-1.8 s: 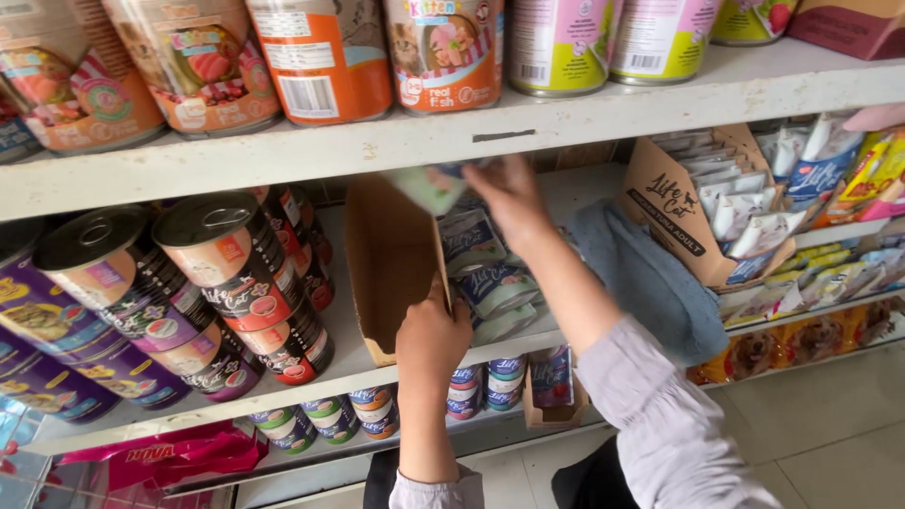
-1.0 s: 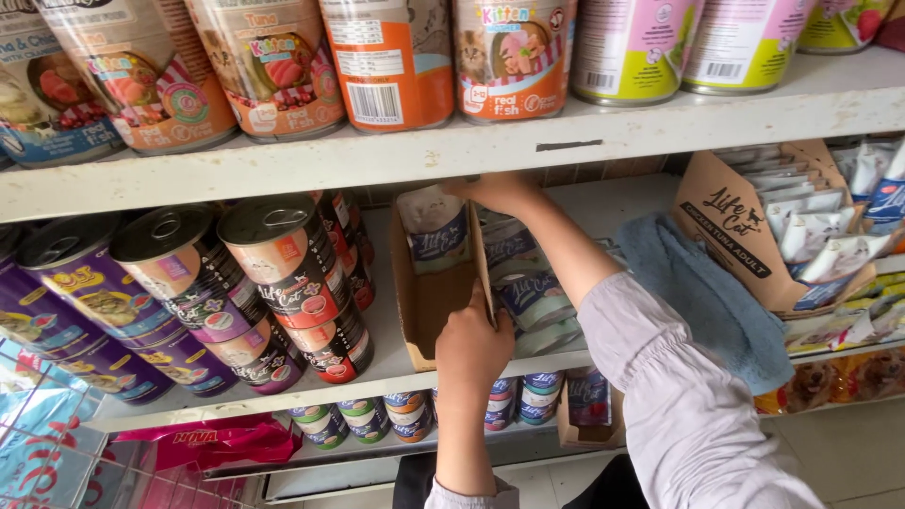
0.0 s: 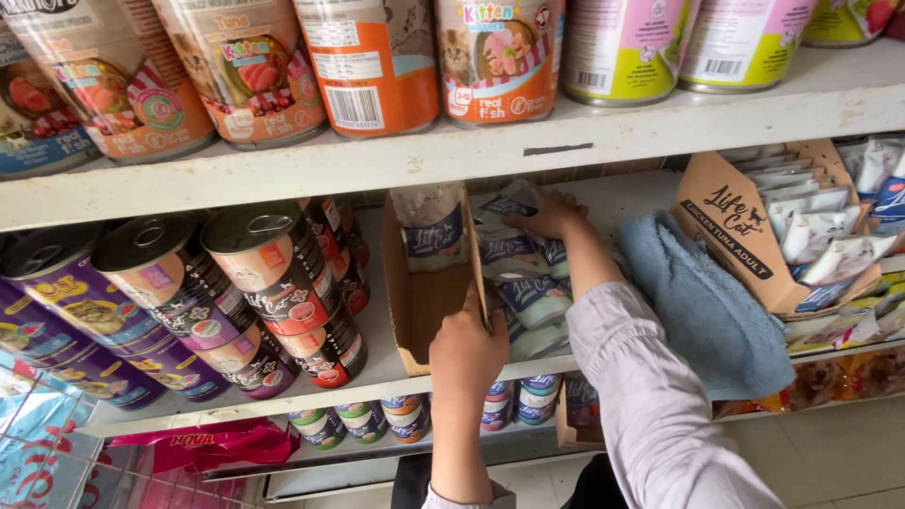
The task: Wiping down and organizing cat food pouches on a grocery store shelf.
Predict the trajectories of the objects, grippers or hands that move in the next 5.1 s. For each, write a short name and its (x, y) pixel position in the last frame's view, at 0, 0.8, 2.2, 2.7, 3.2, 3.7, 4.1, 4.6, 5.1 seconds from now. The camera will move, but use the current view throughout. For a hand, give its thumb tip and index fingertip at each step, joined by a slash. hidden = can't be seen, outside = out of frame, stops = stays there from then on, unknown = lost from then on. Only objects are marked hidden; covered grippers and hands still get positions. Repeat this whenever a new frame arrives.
open brown cardboard display box: (434, 280) (431, 279) (407, 296) (428, 287) (425, 283) (428, 280) (427, 281) (431, 284) (431, 289)
green and navy cat food pouch: (506, 209) hidden (415, 240) (423, 246) (427, 242) (430, 256) stops
green and navy cat food pouch: hidden (511, 261) hidden hidden hidden (510, 256) (508, 239) (524, 220) (477, 220)
left hand: (496, 314)/(474, 282) (507, 323)/(477, 286) (431, 276)/(423, 255) (468, 290)/(458, 263) (505, 309)/(469, 272) (490, 295)/(472, 277) (481, 288)/(476, 281) (472, 292)/(474, 286) (475, 306)/(477, 295)
right hand: (503, 227)/(532, 173) (558, 160)/(563, 150) (432, 208)/(430, 186) (437, 198)/(426, 187) (442, 190)/(442, 157) (493, 258)/(531, 231) (511, 237)/(531, 214) (529, 217)/(555, 189) (504, 202)/(529, 170)

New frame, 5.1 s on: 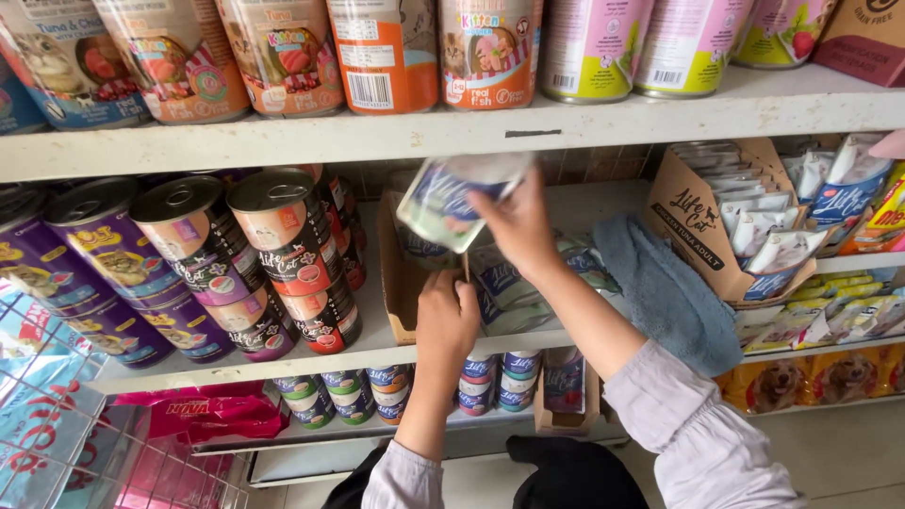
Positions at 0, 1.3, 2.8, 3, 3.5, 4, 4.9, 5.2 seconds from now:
open brown cardboard display box: (420, 266) (423, 259) (424, 255) (422, 257) (425, 263) (428, 263) (459, 252) (459, 252)
green and navy cat food pouch: (460, 198) (427, 223) (424, 230) (424, 230) hidden hidden hidden hidden
green and navy cat food pouch: hidden hidden (515, 194) (442, 191) (428, 239) (428, 230) stops
left hand: (458, 282)/(461, 274) (472, 298)/(456, 305) (470, 302)/(454, 317) (470, 302)/(454, 314) (472, 303)/(455, 314) (484, 309)/(456, 312) (477, 299)/(440, 261) (445, 271)/(403, 238)
right hand: (487, 189)/(510, 163) (439, 202)/(442, 183) (539, 157)/(535, 151) (480, 156)/(486, 143) (434, 190)/(448, 162) (437, 263)/(434, 251) (517, 173)/(531, 154) (500, 240)/(517, 239)

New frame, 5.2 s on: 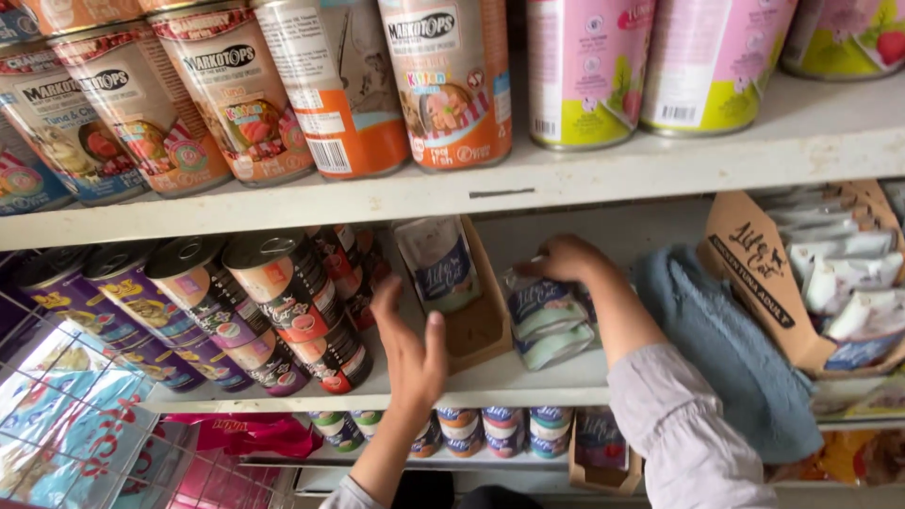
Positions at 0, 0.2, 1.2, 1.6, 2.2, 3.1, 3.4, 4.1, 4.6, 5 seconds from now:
open brown cardboard display box: (455, 294) (452, 299) (468, 302) (471, 304) (473, 304) (473, 305) (473, 306) (457, 302) (463, 303) (465, 306)
green and navy cat food pouch: (537, 297) (533, 296) (470, 239) (458, 255) (429, 279) (442, 269) (434, 266) (431, 276) stops
green and navy cat food pouch: (556, 346) (556, 346) (556, 346) (556, 346) (556, 346) (556, 346) (556, 346) (539, 300) (488, 273) (449, 252)
left hand: (439, 313)/(396, 277) (370, 230)/(369, 213) (389, 233)/(402, 223) (395, 236)/(406, 225) (394, 236)/(404, 233) (398, 240)/(407, 235) (399, 235)/(411, 230) (391, 232)/(408, 224) (387, 236)/(399, 226) (387, 240)/(400, 229)
right hand: (518, 268)/(539, 265) (517, 262)/(526, 260) (532, 177)/(533, 164) (516, 196)/(515, 187) (440, 254)/(438, 229) (468, 326)/(469, 326) (447, 329)/(444, 323) (521, 267)/(521, 250) (591, 167)/(575, 161) (519, 191)/(517, 180)

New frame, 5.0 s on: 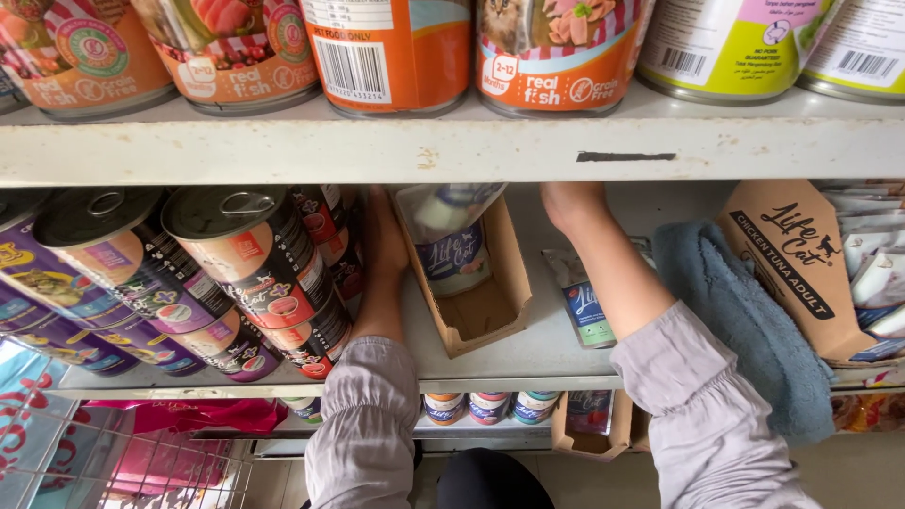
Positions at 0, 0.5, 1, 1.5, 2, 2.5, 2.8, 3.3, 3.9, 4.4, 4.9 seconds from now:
green and navy cat food pouch: (452, 208) (449, 260) (452, 232) (457, 250) (457, 250) (457, 250) (457, 250) hidden hidden hidden hidden
green and navy cat food pouch: (622, 271) (622, 271) (622, 271) (622, 271) (620, 286) (587, 223) (490, 218) (455, 267) (450, 248) (465, 266) (465, 266)
green and navy cat food pouch: (583, 300) (583, 300) (583, 300) (583, 300) (583, 300) (583, 300) (583, 300) (583, 300) (583, 300) (583, 300) (594, 268)
right hand: (543, 137)/(540, 123) (462, 198)/(462, 180) (429, 342)/(468, 296) (540, 211)/(532, 196) (595, 254)/(585, 241) (626, 145)/(610, 157) (558, 170)/(560, 158) (469, 262)/(456, 233) (455, 375)/(501, 320) (540, 242)/(552, 211) (572, 245)/(567, 223)

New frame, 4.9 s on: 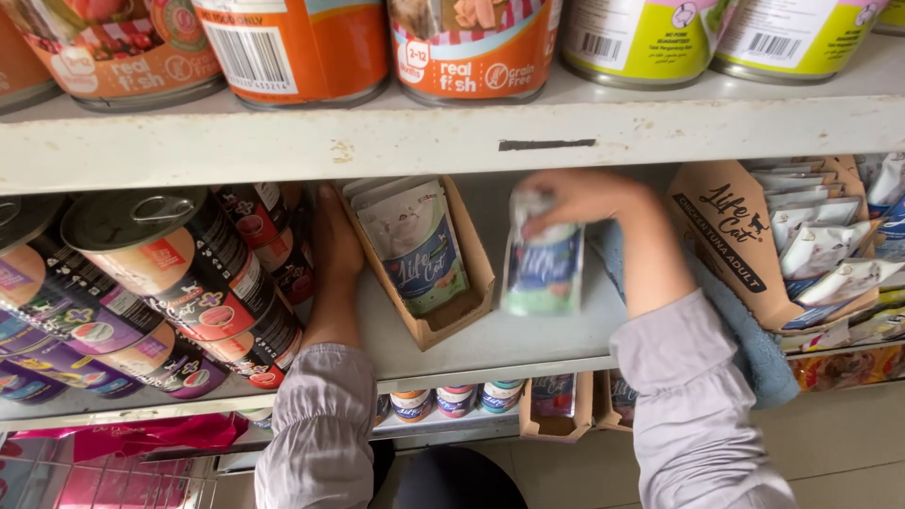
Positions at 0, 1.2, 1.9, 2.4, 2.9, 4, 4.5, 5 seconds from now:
open brown cardboard display box: (420, 266) (428, 263) (421, 263) (431, 263) (404, 270) (398, 247) (408, 245) (416, 248)
green and navy cat food pouch: (543, 257) (416, 228) (415, 272) (420, 254) (410, 251) (419, 247) stops
left hand: (324, 188)/(339, 180) (324, 190)/(333, 185) (321, 191)/(331, 186) (329, 195)/(333, 188) (317, 196)/(328, 192) (315, 183)/(333, 176) (321, 176)/(347, 160) (285, 216)/(311, 180)
right hand: (531, 233)/(526, 210) (462, 187)/(475, 153) (433, 285)/(430, 272) (421, 320)/(437, 314) (423, 312)/(410, 308) (615, 259)/(634, 218) (597, 267)/(620, 215) (598, 265)/(626, 216)

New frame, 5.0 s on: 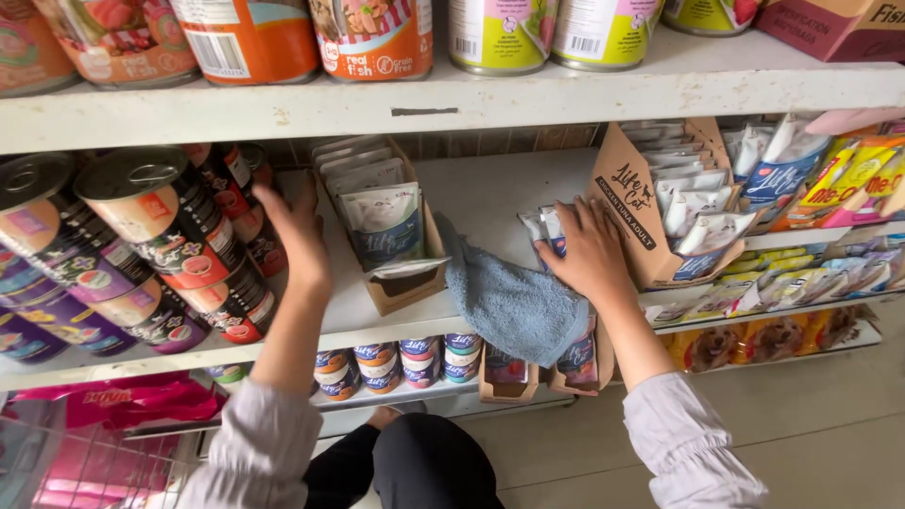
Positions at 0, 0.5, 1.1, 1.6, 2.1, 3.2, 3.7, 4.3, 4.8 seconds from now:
open brown cardboard display box: (382, 230) (380, 222) (367, 225) (352, 219) (355, 217) (353, 224) (349, 220) (349, 220) (360, 222)
green and navy cat food pouch: (406, 266) (381, 219) (370, 230) (354, 219) (353, 217) (357, 220) (354, 218) (354, 220) (364, 218)
blue cleaning cloth: (512, 300) (512, 300) (512, 300) (512, 300) (464, 277) (650, 327) (636, 322) (582, 340) (500, 295)
Life Cat chicken tuna box of pouches: (667, 202) (667, 202) (667, 202) (667, 202) (667, 202) (668, 188) (644, 187) (585, 199) (596, 200)
bunch of blue cat food pouches: (552, 233) (548, 237) (551, 239) (549, 233) (564, 243) (564, 243) (564, 243) (564, 243) (490, 207)
left hand: (266, 199)/(290, 175) (435, 294)/(414, 238) (365, 267)/(381, 230) (440, 271)/(397, 227) (433, 268)/(394, 222) (401, 265)/(389, 225) stops
right hand: (539, 243)/(561, 200) (539, 243)/(557, 203) (540, 242)/(559, 203) (541, 237)/(560, 199) (483, 294)/(491, 263) (647, 251)/(675, 240) (601, 232)/(616, 229) (537, 257)/(546, 251) (465, 220)/(502, 188)

